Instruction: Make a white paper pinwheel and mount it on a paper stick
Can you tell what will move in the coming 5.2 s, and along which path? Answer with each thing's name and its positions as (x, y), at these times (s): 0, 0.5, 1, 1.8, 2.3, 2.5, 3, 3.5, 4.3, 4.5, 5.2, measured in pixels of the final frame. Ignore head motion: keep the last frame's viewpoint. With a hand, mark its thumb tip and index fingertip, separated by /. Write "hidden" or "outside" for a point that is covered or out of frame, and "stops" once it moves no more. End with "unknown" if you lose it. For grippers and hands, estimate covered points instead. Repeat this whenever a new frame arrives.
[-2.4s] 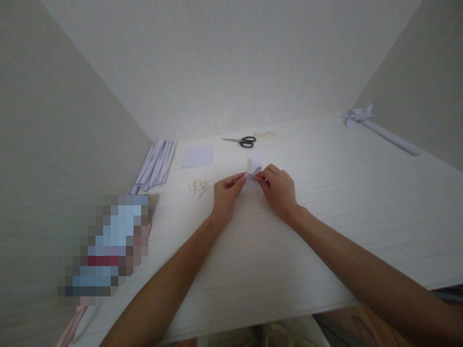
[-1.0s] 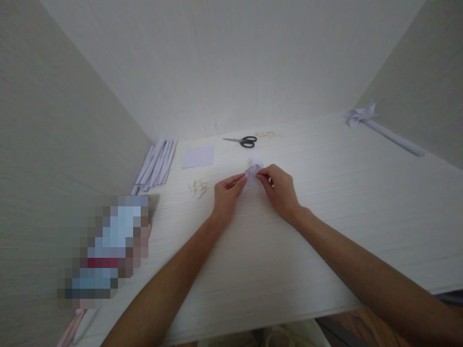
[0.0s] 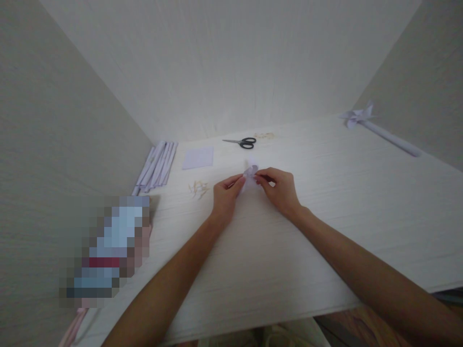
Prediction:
right hand: (256, 177)/(253, 179) (255, 178)/(254, 179) (257, 176)/(252, 175) (255, 176)/(256, 184) (256, 177)/(253, 178) (257, 176)/(255, 180) (260, 172)/(261, 183) (258, 176)/(262, 186) (254, 180)/(261, 190) (253, 182)/(259, 191) (255, 180)/(255, 182)

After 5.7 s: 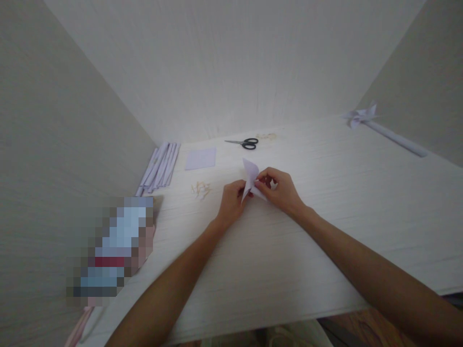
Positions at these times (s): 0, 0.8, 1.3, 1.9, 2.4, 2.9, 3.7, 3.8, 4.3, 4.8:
right hand: (257, 183)/(258, 182) (256, 184)/(257, 183) (257, 181)/(258, 183) (256, 184)/(257, 188) (263, 175)/(261, 181) (261, 178)/(260, 184) (256, 182)/(254, 182) (256, 182)/(255, 183) (259, 179)/(257, 179) (257, 185)/(255, 184)

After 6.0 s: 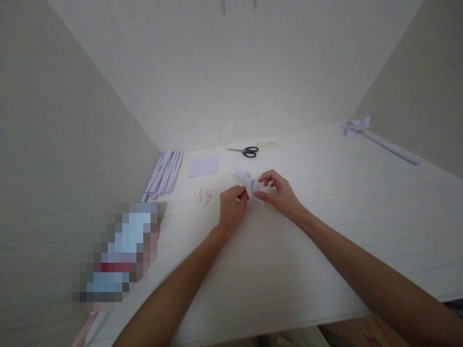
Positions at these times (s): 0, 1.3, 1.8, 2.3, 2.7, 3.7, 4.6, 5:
white paper pinwheel head: (250, 183) (250, 185) (250, 186) (250, 186) (250, 185) (247, 184) (241, 184) (237, 177)
left hand: (247, 192)/(252, 199) (250, 192)/(254, 199) (251, 193)/(255, 199) (250, 193)/(256, 199) (249, 192)/(255, 196) (245, 191)/(250, 194) (239, 192)/(243, 194) (238, 184)/(242, 190)
right hand: (254, 193)/(259, 184) (255, 192)/(254, 192) (256, 191)/(254, 192) (258, 190)/(255, 191) (258, 191)/(255, 192) (258, 189)/(261, 174) (269, 173)/(267, 167) (266, 174)/(265, 176)

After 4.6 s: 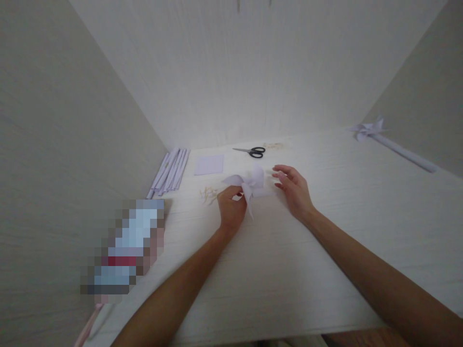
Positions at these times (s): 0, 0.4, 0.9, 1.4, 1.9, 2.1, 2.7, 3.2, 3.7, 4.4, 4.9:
white paper pinwheel head: (248, 184) (245, 177) (263, 190) (265, 189) (266, 186) (271, 181) (273, 176) (275, 177) (284, 173) (279, 173) (278, 173)
rolled white paper stick: hidden hidden hidden hidden hidden hidden hidden hidden (236, 175) (258, 238) (278, 236)
left hand: (246, 192)/(250, 195) (246, 184)/(249, 191) (265, 196)/(260, 205) (261, 196)/(259, 199) (256, 190)/(254, 195) (256, 187)/(254, 194) (191, 162)/(186, 158) (191, 156)/(186, 153) (234, 159)/(244, 162) (270, 199)/(261, 197) (268, 201)/(264, 188)
right hand: (277, 174)/(275, 168) (275, 175)/(273, 178) (271, 184)/(268, 186) (270, 191)/(265, 187) (267, 192)/(265, 184) (270, 189)/(270, 180) (275, 180)/(277, 173) (276, 179)/(278, 172) (285, 175)/(289, 169) (280, 175)/(281, 170) (279, 176)/(280, 171)

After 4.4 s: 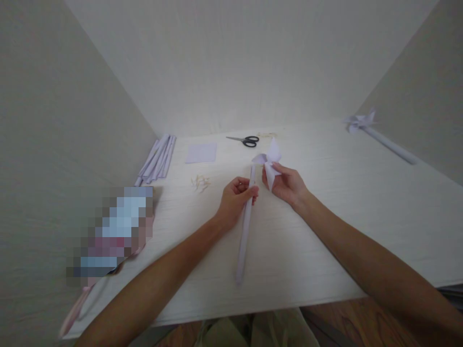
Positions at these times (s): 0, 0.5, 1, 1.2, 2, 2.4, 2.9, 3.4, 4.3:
white paper pinwheel head: (270, 162) (269, 162) (266, 165) (263, 169) (257, 172) stops
rolled white paper stick: (246, 224) (265, 222) (260, 230) (259, 231) (255, 230) stops
left hand: (259, 187)/(251, 185) (257, 189)/(254, 176) (261, 192)/(258, 175) (262, 192)/(260, 178) (261, 190)/(256, 185) (262, 191)/(256, 189) stops
right hand: (270, 164)/(272, 159) (269, 165)/(271, 160) (266, 168)/(270, 164) (265, 171)/(267, 165) (263, 171)/(261, 166) (261, 172)/(255, 174) stops

